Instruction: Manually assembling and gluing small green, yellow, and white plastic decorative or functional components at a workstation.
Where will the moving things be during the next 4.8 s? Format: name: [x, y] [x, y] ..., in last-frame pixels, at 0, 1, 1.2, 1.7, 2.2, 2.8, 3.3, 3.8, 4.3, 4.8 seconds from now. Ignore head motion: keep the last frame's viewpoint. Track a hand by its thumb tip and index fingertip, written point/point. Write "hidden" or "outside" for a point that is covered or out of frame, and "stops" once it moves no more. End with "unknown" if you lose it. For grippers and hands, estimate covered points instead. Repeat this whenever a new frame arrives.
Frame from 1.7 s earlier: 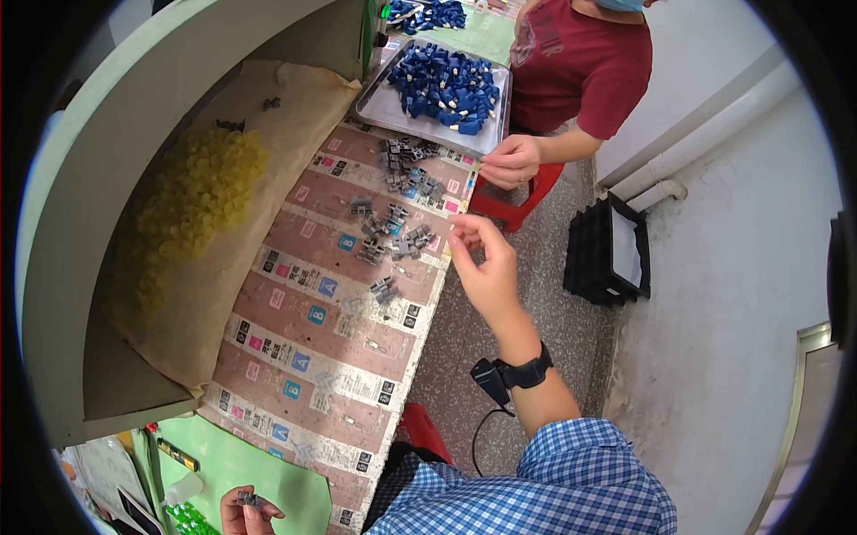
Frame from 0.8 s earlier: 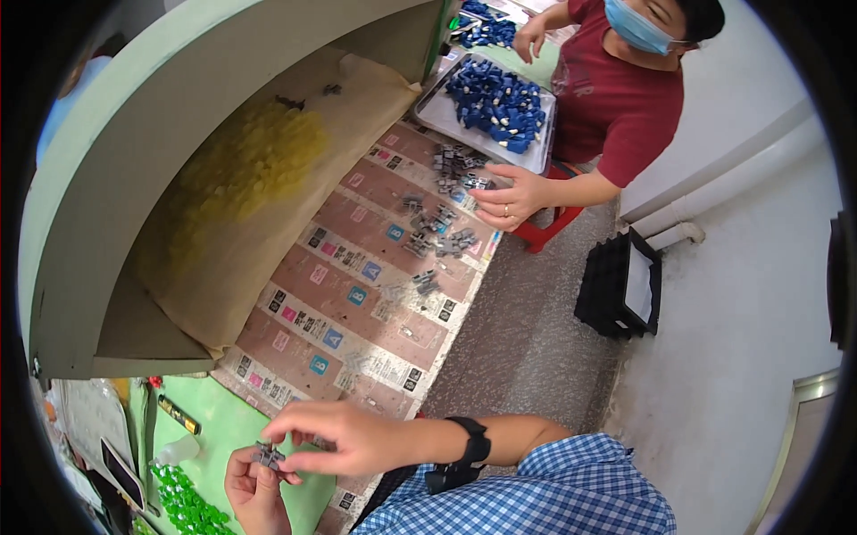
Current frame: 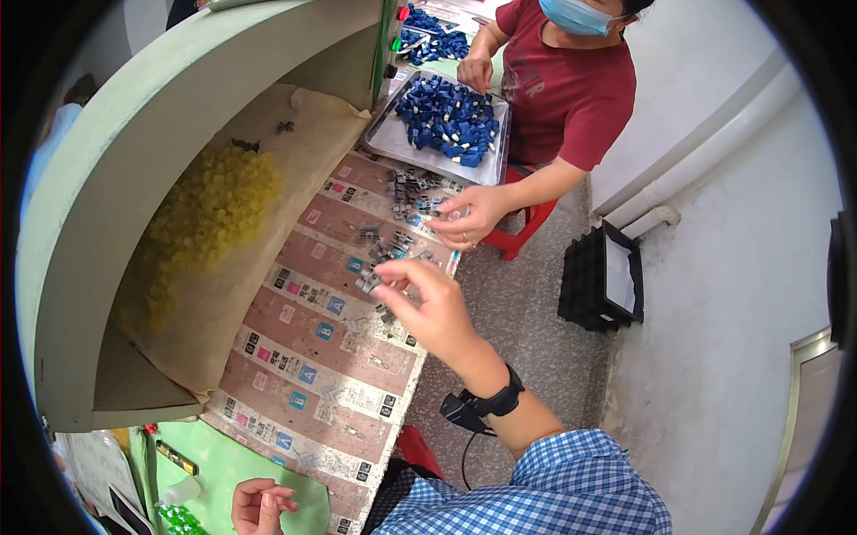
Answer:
small gray plastic part: [368, 280] [274, 480] [267, 500] [267, 499] [266, 500] [265, 499] [264, 497] [272, 493] [276, 493] [272, 505]
gray plastic toy assembly: hidden hidden [423, 205] [441, 219] [453, 280] [464, 317] [417, 311] [319, 422] [282, 518] [280, 524]
left hand: [287, 490]/[286, 475] [278, 485]/[282, 471] [283, 493]/[283, 481] [267, 493]/[266, 483] [264, 501]/[254, 479] [265, 503]/[256, 479] [266, 521]/[250, 498] [284, 504]/[257, 472] [312, 517]/[294, 495] [314, 532]/[301, 513]
right hand: [382, 295]/[383, 275] [317, 442]/[306, 424] [405, 269]/[405, 248] [456, 224]/[450, 213] [480, 285]/[465, 264] [485, 303]/[459, 281] [452, 309]/[445, 287] [359, 406]/[338, 389] [328, 501]/[307, 496] [314, 495]/[308, 486]

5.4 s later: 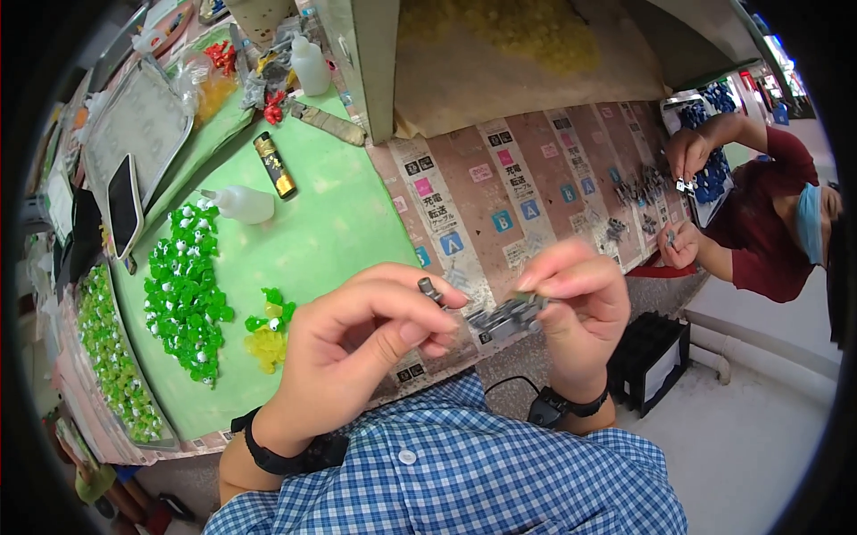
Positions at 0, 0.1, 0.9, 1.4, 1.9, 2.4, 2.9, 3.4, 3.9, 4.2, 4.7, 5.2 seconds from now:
small gray plastic part: [431, 292] [428, 309] [427, 313] [425, 308] [413, 289] [413, 287] [412, 285] [412, 284] [424, 284] [432, 280] [420, 278] [408, 315]
gray plastic toy assembly: [506, 317] [528, 299] [507, 308] [559, 218] [590, 181] stops
gray hinged plastic toy assembly: hidden hidden hidden hidden hidden [699, 162] [699, 162] [699, 162] [699, 162] [696, 158] [743, 177] [495, 325]
left hand: [440, 340]/[443, 319] [416, 328]/[395, 292] [434, 341]/[381, 291] [475, 351]/[438, 271] [411, 254]/[416, 214] [424, 278]/[428, 248] [417, 301]/[416, 273] [406, 315]/[403, 287] [407, 315]/[408, 284] [415, 313]/[419, 280] [437, 293]/[432, 269] [455, 349]/[461, 294]
right hand: [532, 311]/[546, 293] [551, 300]/[570, 276] [530, 314]/[542, 299] [575, 252]/[584, 236] [588, 211]/[604, 196] [591, 211]/[605, 203] [592, 212]/[606, 204] [594, 212]/[609, 204] [696, 173]/[708, 166] [675, 166]/[693, 140] [713, 188]/[733, 158] [482, 349]/[510, 259]

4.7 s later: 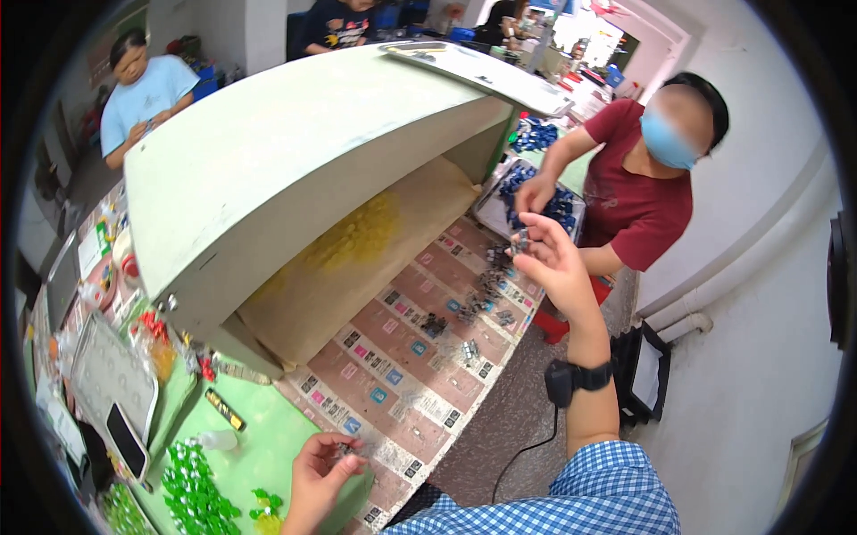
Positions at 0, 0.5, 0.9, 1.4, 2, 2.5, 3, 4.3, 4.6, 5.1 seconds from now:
small gray plastic part: [343, 452] [334, 476] [324, 501] hidden hidden hidden hidden hidden hidden [311, 489]
gray hinged plastic toy assembly: [521, 243] [340, 467] [339, 485] [330, 502] [330, 500] [330, 505] [325, 505] [329, 500] [325, 488] [325, 476]
left hand: [356, 457]/[350, 443] [358, 485]/[334, 457] [350, 499]/[338, 484] [350, 510]/[332, 501] [329, 505]/[318, 498] [340, 516]/[323, 501] [337, 516]/[320, 501] [349, 514]/[335, 503] [346, 505]/[335, 499] [331, 483]/[338, 485]
right hand: [520, 261]/[526, 219] [362, 480]/[343, 433] [363, 495]/[349, 471] [369, 510]/[361, 500] [380, 512]/[370, 511] [378, 513]/[372, 516] [379, 514]/[369, 517] [360, 505]/[337, 486] [353, 495]/[328, 456] [342, 482]/[323, 446]

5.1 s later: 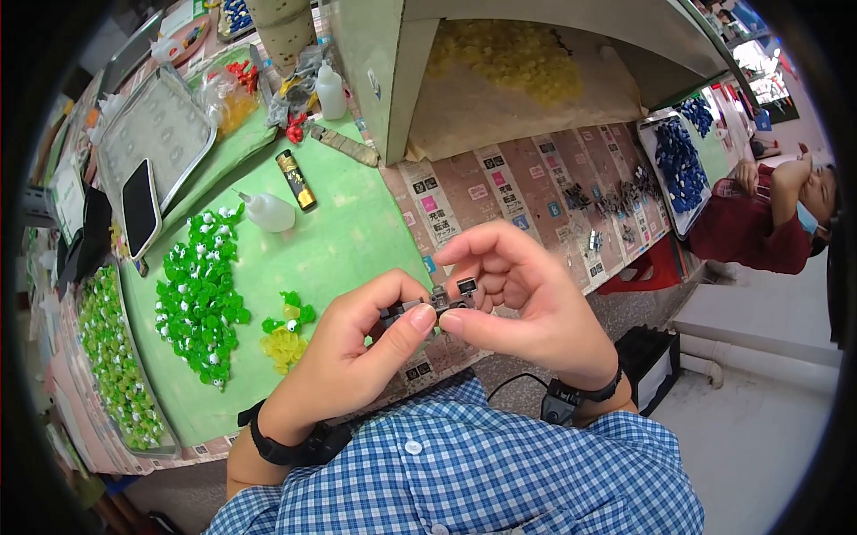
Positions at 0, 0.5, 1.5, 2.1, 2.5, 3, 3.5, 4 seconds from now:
gray hinged plastic toy assembly: [449, 301] [451, 313] [440, 311] [437, 317] [425, 328] [442, 323] [434, 359] [444, 374]
left hand: [433, 316]/[432, 321] [427, 307]/[426, 321] [423, 306]/[421, 326] [415, 306]/[417, 329] [402, 295]/[434, 328] [439, 357]/[429, 308] [441, 371]/[433, 341] [449, 393]/[431, 358]
right hand: [455, 318]/[448, 259] [443, 329]/[431, 268] [456, 316]/[438, 249] [464, 331]/[444, 253] [443, 333]/[437, 296] [448, 346]/[451, 305] [449, 365]/[451, 336] [452, 378]/[455, 353]

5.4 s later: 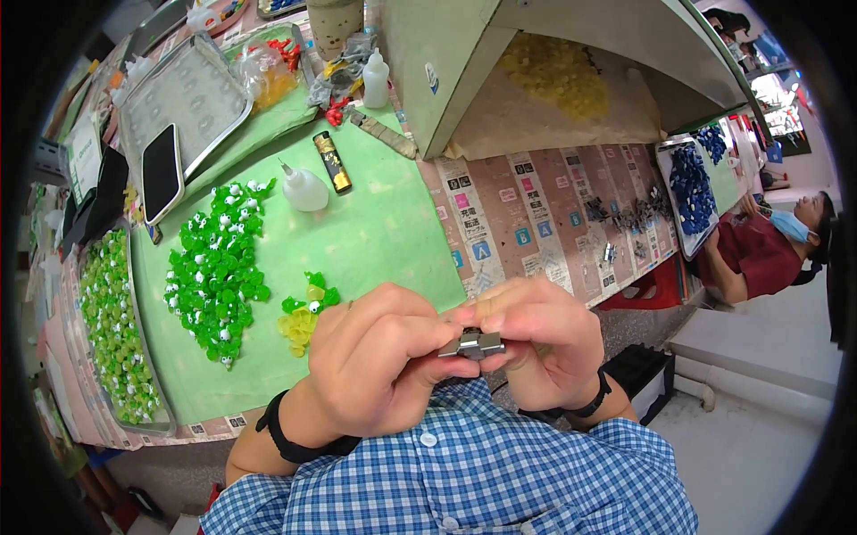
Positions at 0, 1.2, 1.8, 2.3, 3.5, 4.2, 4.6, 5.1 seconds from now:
gray hinged plastic toy assembly: [471, 345] [472, 317] [472, 319] [474, 334] [475, 343] [470, 324] [463, 322] [466, 356]
left hand: [481, 362]/[450, 333] [476, 396]/[461, 304] [470, 383]/[464, 300] [453, 376]/[473, 310] [449, 380]/[476, 322] [458, 353]/[457, 293] [465, 359]/[461, 305] [452, 359]/[456, 334]
right hand: [478, 348]/[492, 320] [486, 333]/[494, 324] [489, 343]/[491, 283] [480, 368]/[499, 306] [488, 381]/[504, 328] [470, 356]/[485, 308] [471, 347]/[478, 296] [470, 362]/[477, 325]

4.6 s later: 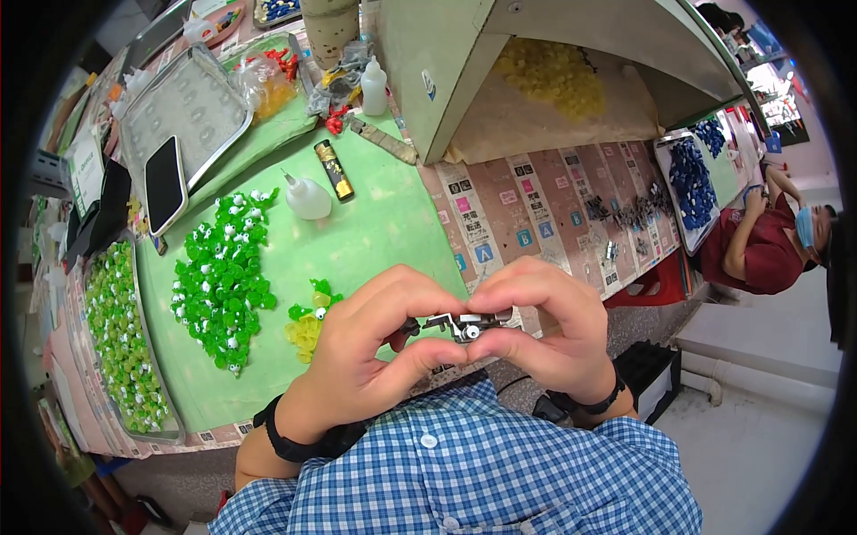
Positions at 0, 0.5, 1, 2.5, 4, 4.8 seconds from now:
gray hinged plastic toy assembly: [466, 325] [470, 358] [474, 365] [488, 263] [441, 288] [484, 296]
left hand: [469, 361]/[463, 308] [457, 361]/[459, 336] [468, 366]/[471, 347] [487, 274]/[488, 242] [422, 246]/[439, 265] [439, 252]/[475, 292]
right hand: [475, 349]/[479, 299] [474, 363]/[479, 328] [466, 369]/[477, 344] [507, 271]/[518, 236] [458, 273]/[448, 242] [483, 352]/[506, 266]

